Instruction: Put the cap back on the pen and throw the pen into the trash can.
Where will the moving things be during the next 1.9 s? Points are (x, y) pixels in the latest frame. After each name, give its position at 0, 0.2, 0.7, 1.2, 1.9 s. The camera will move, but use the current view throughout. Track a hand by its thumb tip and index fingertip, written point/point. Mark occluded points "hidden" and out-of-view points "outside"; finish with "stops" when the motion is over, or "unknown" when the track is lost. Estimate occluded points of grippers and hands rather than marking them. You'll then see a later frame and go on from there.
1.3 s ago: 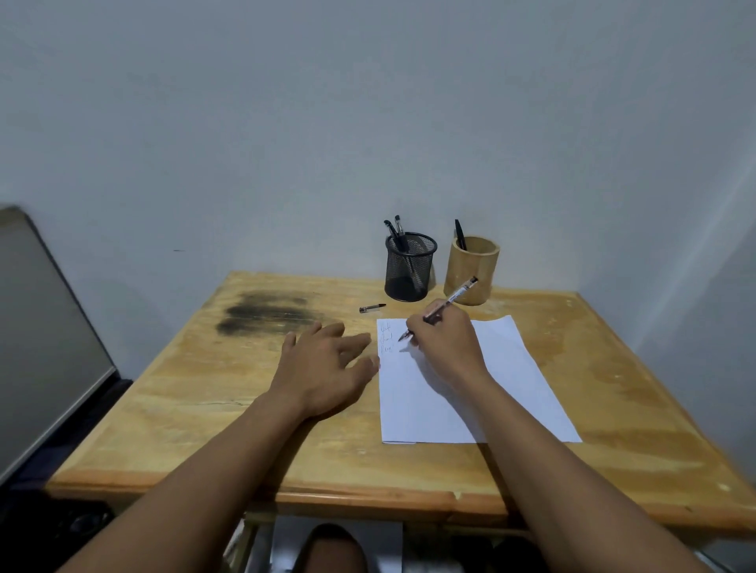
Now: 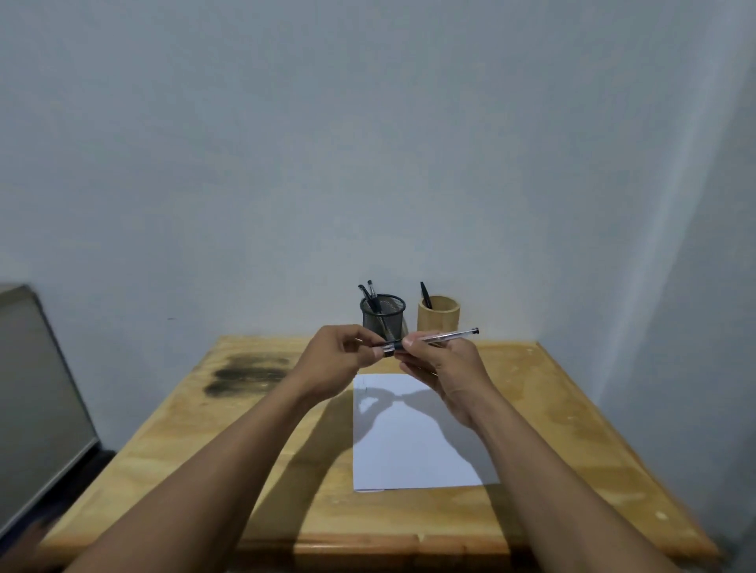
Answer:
clear pen with black grip: (435, 339) (435, 338) (430, 347) (439, 348) (634, 392)
small clear pen cap: (384, 348) (387, 347) (386, 353) (396, 349) (589, 374)
left hand: (381, 353)/(382, 350) (381, 351)/(383, 348) (379, 358)/(381, 356) (390, 349)/(393, 349) (571, 393)/(553, 375)
right hand: (404, 343)/(403, 341) (405, 342)/(406, 340) (402, 352)/(402, 349) (440, 343)/(442, 336) (636, 394)/(629, 393)

